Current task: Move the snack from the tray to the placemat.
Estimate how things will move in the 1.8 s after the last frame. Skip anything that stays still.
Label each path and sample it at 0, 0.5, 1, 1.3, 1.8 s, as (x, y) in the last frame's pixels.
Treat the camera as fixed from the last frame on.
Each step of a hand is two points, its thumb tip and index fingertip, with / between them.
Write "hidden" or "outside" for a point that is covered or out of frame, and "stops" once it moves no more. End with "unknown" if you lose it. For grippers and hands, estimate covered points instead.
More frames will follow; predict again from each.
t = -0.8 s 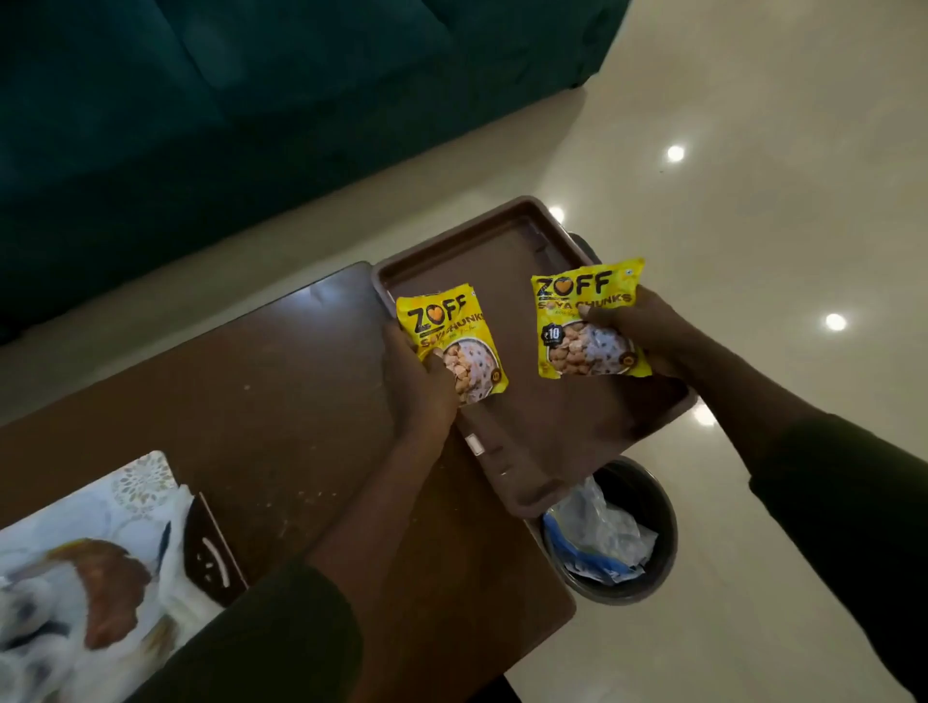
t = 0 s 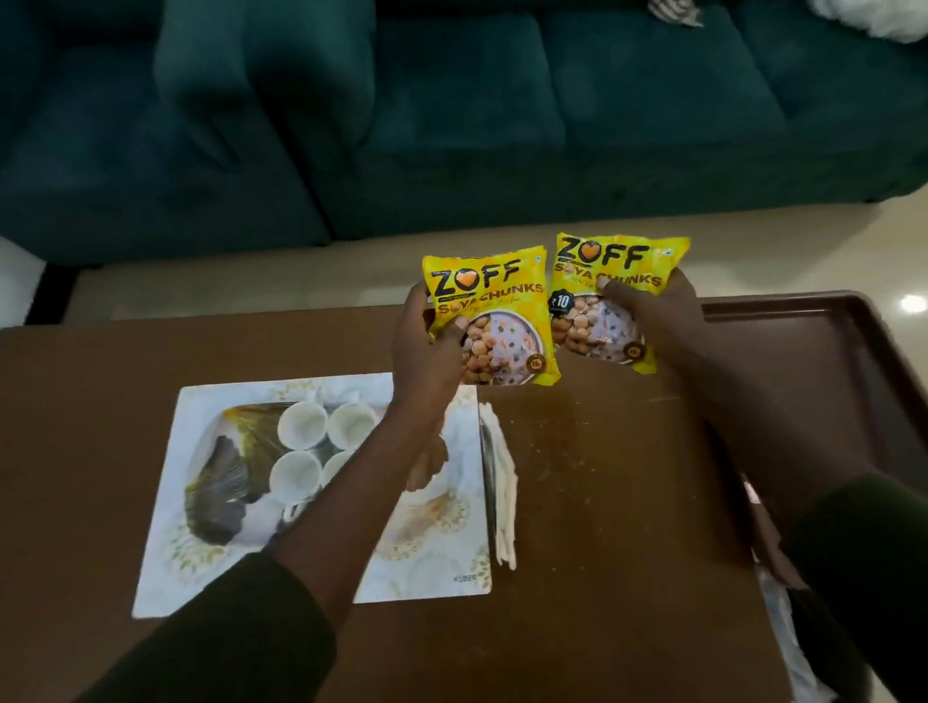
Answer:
yellow Zoff soya chunks packet: (492, 317) (334, 395) (218, 452) (228, 452) (232, 458)
yellow Zoff soya chunks packet: (612, 300) (426, 415) (415, 448) (415, 453) (403, 460)
right hand: (599, 281)/(614, 271) (432, 400)/(440, 376) (414, 435)/(441, 410) (404, 439)/(434, 413) (403, 449)/(424, 434)

